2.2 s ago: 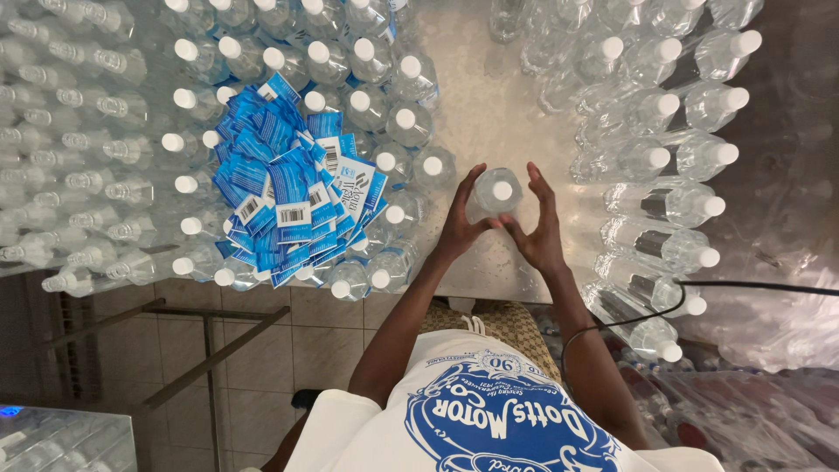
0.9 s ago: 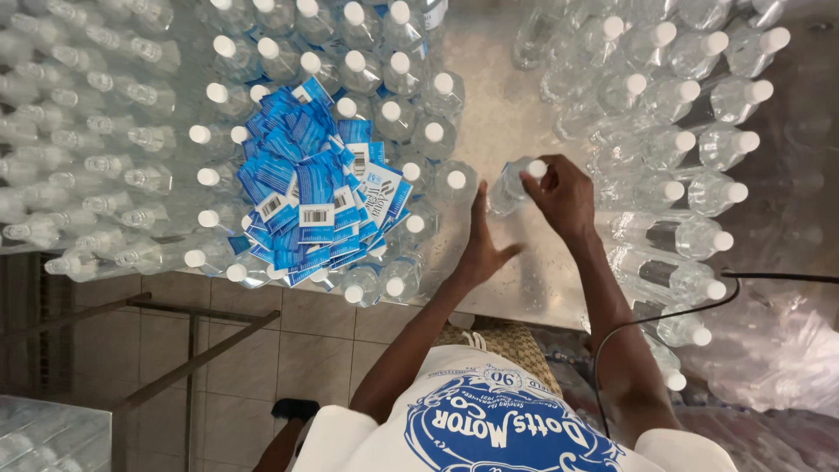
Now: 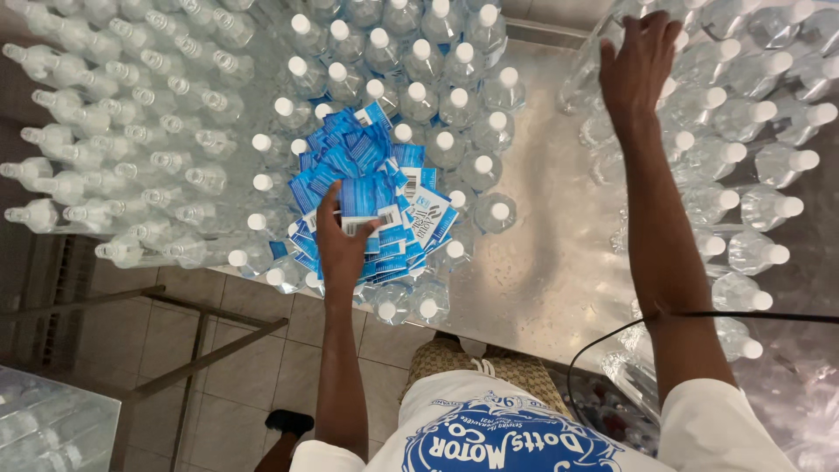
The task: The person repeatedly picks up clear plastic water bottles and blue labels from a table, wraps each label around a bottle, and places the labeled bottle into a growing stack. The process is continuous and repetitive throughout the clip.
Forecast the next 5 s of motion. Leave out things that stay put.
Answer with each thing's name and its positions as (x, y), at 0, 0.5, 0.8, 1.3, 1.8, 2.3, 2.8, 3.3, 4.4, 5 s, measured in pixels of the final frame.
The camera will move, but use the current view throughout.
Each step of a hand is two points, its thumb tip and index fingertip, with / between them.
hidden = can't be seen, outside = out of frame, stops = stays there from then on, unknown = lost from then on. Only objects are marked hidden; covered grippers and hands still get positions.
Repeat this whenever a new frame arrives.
clear water bottle with white cap: hidden (572, 130) (561, 219) (575, 251) (574, 261) (574, 261) (574, 261) (574, 261) (585, 251) (587, 249)
blue and white label sleeve: (367, 203) (366, 208) (409, 232) (521, 271) (536, 327) (538, 308) (578, 283) (568, 279) (587, 253) (588, 250)
left hand: (378, 219)/(337, 183) (364, 217)/(354, 205) (421, 234)/(417, 218) (492, 284)/(518, 284) (536, 336)/(554, 279) (525, 308)/(530, 259) (541, 291)/(546, 286) (551, 266)/(551, 240) (584, 226)/(583, 215) (576, 229)/(585, 217)
right hand: (602, 40)/(624, 19) (589, 119)/(614, 111) (577, 206)/(602, 200) (568, 258)/(589, 244) (578, 295)/(552, 290) (559, 302)/(557, 296) (572, 287)/(597, 292) (629, 312)/(589, 280) (632, 246)/(625, 230) (609, 248)/(621, 226)

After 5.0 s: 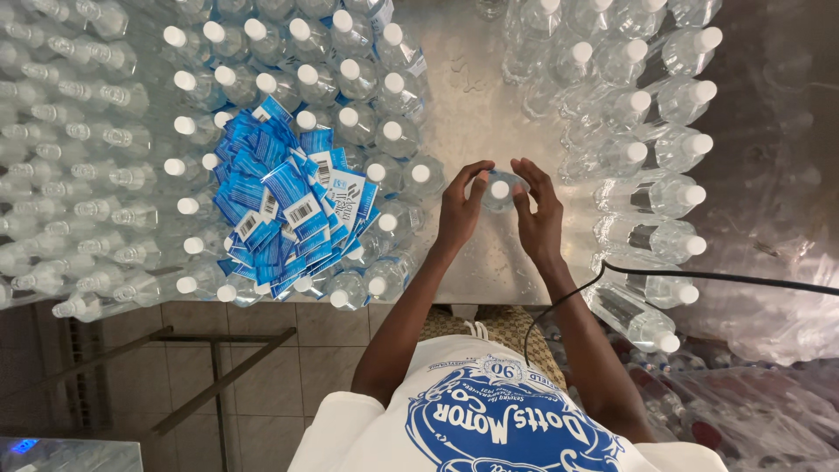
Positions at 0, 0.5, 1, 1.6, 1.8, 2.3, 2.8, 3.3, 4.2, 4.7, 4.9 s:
clear water bottle with white cap: (498, 191) (502, 191) (501, 191) (500, 193) (499, 192) (498, 193) (498, 192) (498, 191) (481, 156) outside outside
left hand: (483, 174)/(492, 160) (486, 169)/(503, 159) (485, 176)/(500, 162) (479, 174)/(504, 166) (479, 183)/(494, 161) (474, 187)/(487, 162) (470, 183)/(495, 165) (466, 181)/(495, 165) (418, 283)/(433, 261) (266, 246)/(248, 217) (278, 203)/(256, 173)
right hand: (516, 185)/(523, 159) (483, 209)/(541, 161) (481, 211)/(532, 170) (476, 213)/(520, 174) (475, 223)/(521, 174) (478, 217)/(522, 174) (477, 214)/(519, 176) (475, 213)/(519, 174) (475, 136)/(484, 118) outside outside

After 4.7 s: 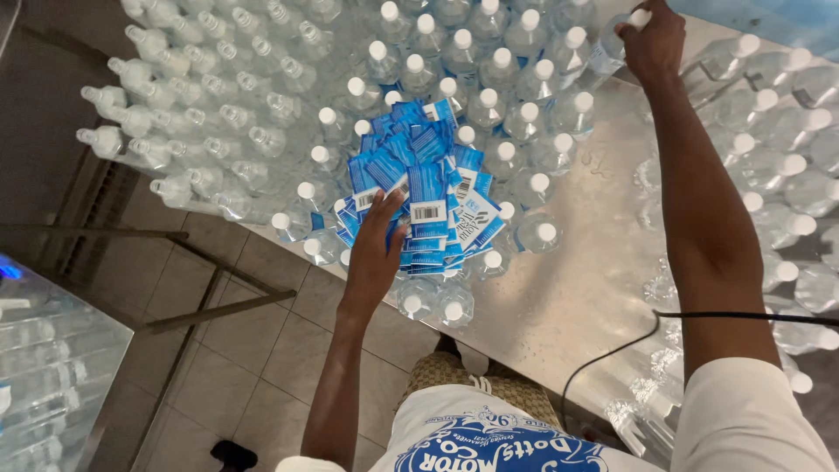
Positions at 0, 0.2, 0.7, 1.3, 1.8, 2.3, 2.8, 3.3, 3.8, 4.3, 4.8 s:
clear water bottle with white cap: (619, 41) (610, 23) (611, 37) stops
clear water bottle with white cap: hidden hidden (680, 88) (601, 251) (604, 262) stops
blue and white label sleeve: (427, 197) (427, 197) (432, 197) (556, 288) (589, 286) (585, 299) (600, 301) (600, 318) (607, 319) (616, 284) (623, 260)
left hand: (407, 226)/(402, 193) (425, 191)/(421, 157) (416, 194)/(419, 185) (550, 289)/(548, 293) (555, 315)/(585, 290) (567, 300)/(586, 279) (584, 304)/(580, 247) (588, 298)/(601, 286) (606, 305)/(614, 286) (596, 258)/(609, 249) (624, 254)/(627, 244)
right hand: (616, 25)/(634, 13) (612, 13)/outside (691, 71)/(731, 48) (615, 253)/(631, 243) (633, 292)/(640, 267) (613, 316)/(601, 308) (611, 321)/(630, 329) (593, 345)/(622, 352) (642, 354)/(627, 326) (652, 305)/(659, 288) (642, 275)/(646, 268)

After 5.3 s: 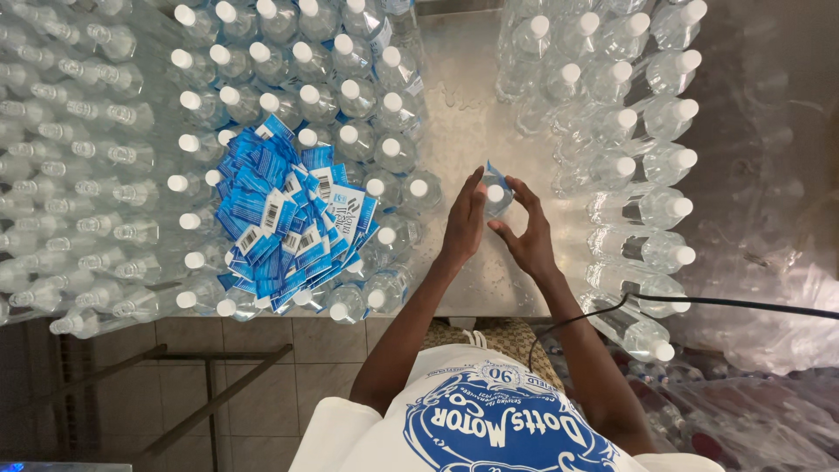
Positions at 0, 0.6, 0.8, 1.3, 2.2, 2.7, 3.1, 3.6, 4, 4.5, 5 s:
clear water bottle with white cap: (494, 195) (495, 196) (495, 194) (494, 196) (492, 196) (494, 198) (489, 192) (431, 52) (396, 12) (402, 15) (402, 15)
clear water bottle with white cap: hidden hidden hidden hidden hidden hidden hidden hidden hidden (504, 88) (484, 196)
blue and white label sleeve: (261, 208) (261, 208) (261, 208) (261, 208) (261, 208) (261, 208) (261, 208) (261, 208) (264, 201) (316, 221) (431, 242)
left hand: (482, 191)/(482, 168) (480, 196)/(476, 171) (474, 194)/(477, 171) (470, 193)/(477, 174) (465, 193)/(473, 178) (466, 194)/(474, 178) (466, 230)/(461, 205) (262, 262)/(249, 237) (272, 227)/(266, 206) (291, 239)/(272, 228) (415, 242)/(409, 226)
right hand: (490, 218)/(520, 178) (479, 217)/(519, 178) (476, 215)/(516, 177) (475, 216)/(517, 181) (469, 214)/(514, 180) (471, 218)/(515, 182) (477, 202)/(491, 176) (415, 53)/(433, 34) (397, 19)/outside (489, 85)/(504, 67) (477, 196)/(495, 181)

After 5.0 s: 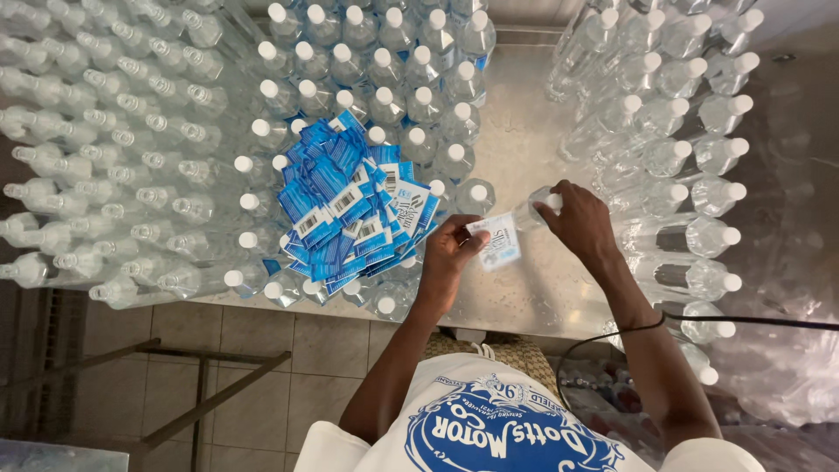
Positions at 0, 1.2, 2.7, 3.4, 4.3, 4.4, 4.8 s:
clear water bottle with white cap: (537, 208) (545, 209) (545, 209) (545, 209) (555, 204) stops
blue and white label sleeve: (496, 241) (518, 251) (522, 256) (552, 213) (557, 201) stops
left hand: (489, 237)/(482, 222) (513, 246)/(501, 212) (513, 240)/(503, 202) (568, 210)/(554, 178) (551, 182)/(562, 168) (550, 185)/(561, 171) (547, 187)/(551, 172)
right hand: (535, 206)/(553, 194) (533, 262)/(540, 262) (521, 295)/(546, 277) (586, 200)/(583, 197) (573, 206)/(584, 184) (576, 209)/(585, 185) (541, 223)/(592, 184)

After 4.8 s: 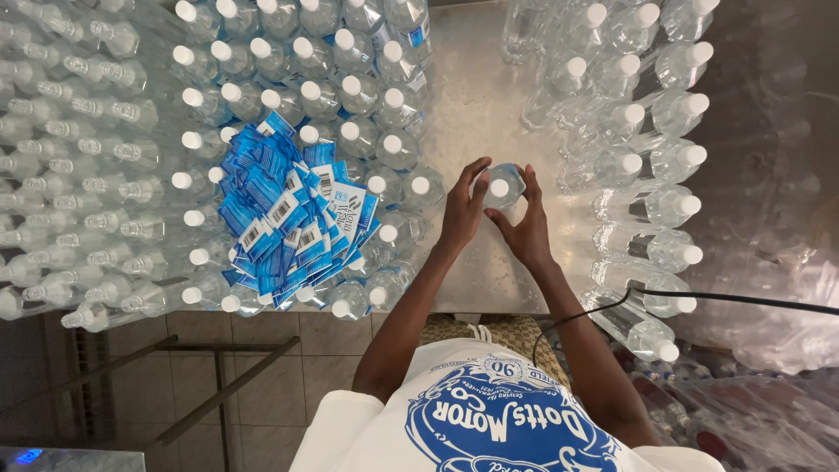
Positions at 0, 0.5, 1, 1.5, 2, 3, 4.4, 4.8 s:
clear water bottle with white cap: (502, 187) (501, 189) (499, 188) (497, 189) (498, 190) (487, 167) (411, 59) (411, 59)
left hand: (483, 175)/(489, 156) (478, 183)/(486, 162) (474, 184)/(483, 164) (472, 185)/(477, 165) (471, 183)/(482, 165) (443, 232)/(450, 207) (281, 247)/(253, 218) (282, 251)/(271, 225)
right hand: (483, 212)/(533, 165) (483, 212)/(531, 170) (479, 210)/(523, 172) (479, 211)/(521, 172) (479, 211)/(521, 173) (483, 166)/(495, 148) (542, 40)/(547, 29) (553, 56)/(556, 46)

